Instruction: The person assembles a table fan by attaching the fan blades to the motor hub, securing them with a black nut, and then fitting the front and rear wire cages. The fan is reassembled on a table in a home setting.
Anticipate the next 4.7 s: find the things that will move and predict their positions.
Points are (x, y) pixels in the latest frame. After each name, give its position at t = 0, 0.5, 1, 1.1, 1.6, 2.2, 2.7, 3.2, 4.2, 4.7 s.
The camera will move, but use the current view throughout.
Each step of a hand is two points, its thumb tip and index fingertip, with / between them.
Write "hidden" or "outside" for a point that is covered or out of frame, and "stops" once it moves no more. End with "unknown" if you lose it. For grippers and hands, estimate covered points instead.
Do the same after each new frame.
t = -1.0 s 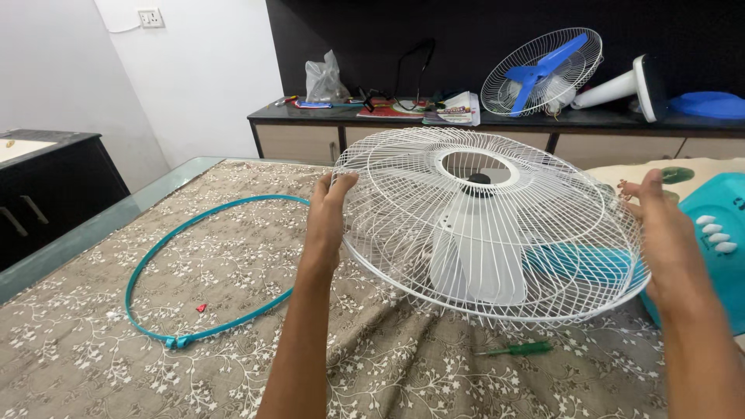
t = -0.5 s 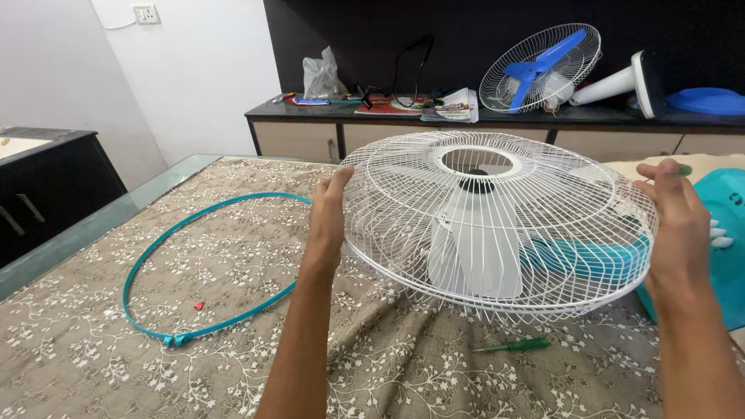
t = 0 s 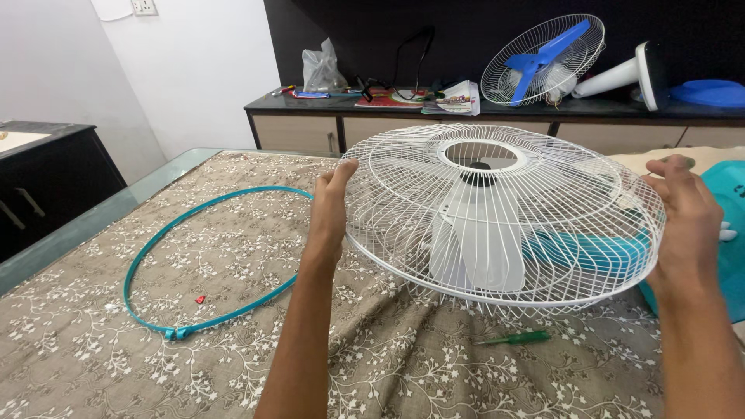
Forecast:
teal plastic fan rim ring: (229, 257) (229, 257) (229, 257) (229, 257) (229, 257) (235, 252) (232, 264) (226, 270) (270, 185) (466, 173)
left hand: (351, 164)/(339, 174) (342, 162)/(338, 165) (323, 159)/(321, 161) (303, 157)/(308, 166) (255, 191)/(268, 212) (161, 303)/(146, 300) (166, 316)/(127, 310) (156, 326)/(111, 317) (146, 256)/(160, 242) (289, 166)/(301, 171)
right hand: (682, 161)/(651, 167) (695, 167)/(664, 171) (701, 165)/(668, 169) (705, 166)/(678, 171) (572, 187)/(583, 168) (296, 335)/(294, 310) (277, 287)/(304, 277) (297, 278)/(298, 255) (367, 209)/(392, 135) (618, 147)/(646, 109)

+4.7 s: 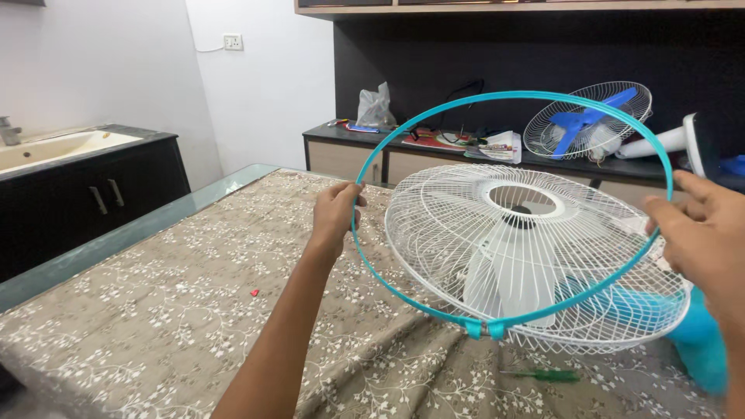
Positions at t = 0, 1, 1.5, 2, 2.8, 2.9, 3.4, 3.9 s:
teal plastic fan rim ring: (512, 209) (537, 251) (532, 257) (531, 255) (526, 264) stops
left hand: (358, 185)/(366, 190) (382, 197)/(383, 211) (384, 201)/(391, 211) (382, 204)/(390, 214) (380, 202)/(382, 197) stops
right hand: (652, 204)/(679, 175) (699, 261)/(715, 248) (693, 275)/(711, 262) (702, 281)/(709, 265) (678, 278)/(685, 252) (676, 276)/(688, 255) (688, 275)/(680, 275) (664, 235)/(672, 258)

